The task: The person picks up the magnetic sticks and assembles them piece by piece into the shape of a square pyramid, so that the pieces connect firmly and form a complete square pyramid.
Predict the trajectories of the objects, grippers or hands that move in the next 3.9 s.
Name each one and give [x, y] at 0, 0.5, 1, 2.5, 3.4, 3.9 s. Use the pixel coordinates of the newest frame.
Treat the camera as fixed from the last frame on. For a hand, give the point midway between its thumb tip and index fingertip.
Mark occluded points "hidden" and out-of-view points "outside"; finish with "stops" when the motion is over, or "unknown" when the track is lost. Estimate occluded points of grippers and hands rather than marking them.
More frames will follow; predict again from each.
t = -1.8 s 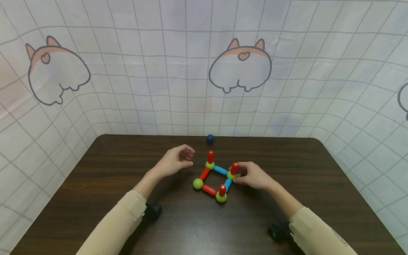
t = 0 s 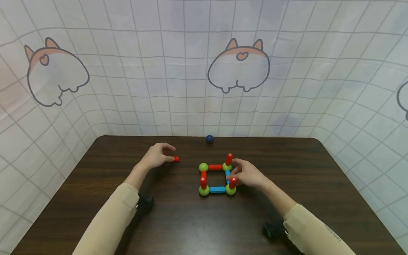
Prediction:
red magnetic stick: [175, 159] [173, 159] [177, 157] [201, 159] stops
left hand: [176, 153] [178, 157] [180, 157] [202, 157] [202, 156] [199, 172]
right hand: [227, 167] [227, 167] [227, 168] [228, 167] [229, 168] [234, 173]

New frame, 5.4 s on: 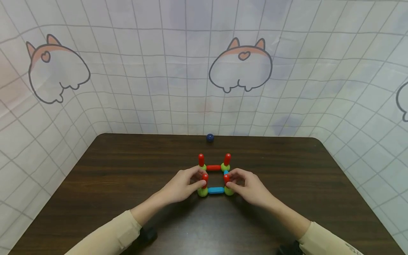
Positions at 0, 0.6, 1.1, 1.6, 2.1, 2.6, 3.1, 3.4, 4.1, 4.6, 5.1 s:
red magnetic stick: [201, 159] [201, 159] [201, 159] [201, 159] [201, 159] [201, 159] [203, 157] [202, 158] [205, 160] [206, 164] [207, 167]
red magnetic stick: [227, 159] [227, 159] [227, 159] [227, 159] [227, 159] [227, 159] [228, 158] [227, 159] [225, 161] [222, 165] [220, 167]
left hand: [206, 178] [208, 177] [209, 175] [209, 175] [209, 175] [202, 167] [202, 157] [203, 158] [205, 160] [206, 163] [207, 166]
right hand: [225, 179] [224, 178] [222, 177] [221, 176] [221, 177] [227, 168] [228, 160] [226, 160] [223, 161] [221, 165] [219, 168]

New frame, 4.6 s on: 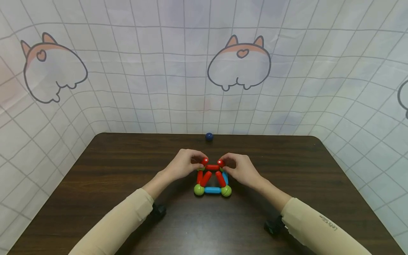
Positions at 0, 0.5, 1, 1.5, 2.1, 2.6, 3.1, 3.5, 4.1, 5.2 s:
left hand: [205, 163] [206, 166] [206, 167] [207, 168] [206, 167] [205, 166] [205, 167] [205, 167] [205, 168] [200, 147]

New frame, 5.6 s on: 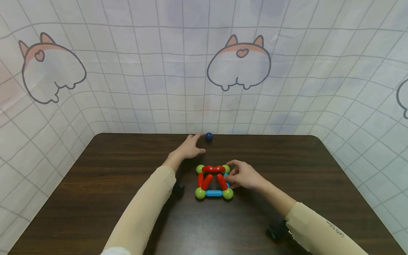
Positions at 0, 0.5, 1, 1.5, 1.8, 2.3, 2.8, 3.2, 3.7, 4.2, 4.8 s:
dark blue magnetic ball: [209, 137] [209, 137] [202, 144] [198, 149] [198, 148] [201, 153] [203, 156] [208, 161] [213, 168] [214, 170] [215, 171]
left hand: [204, 141] [208, 140] [204, 143] [200, 147] [200, 147] [203, 152] [206, 156] [210, 160] [214, 167] [216, 170] [216, 170]

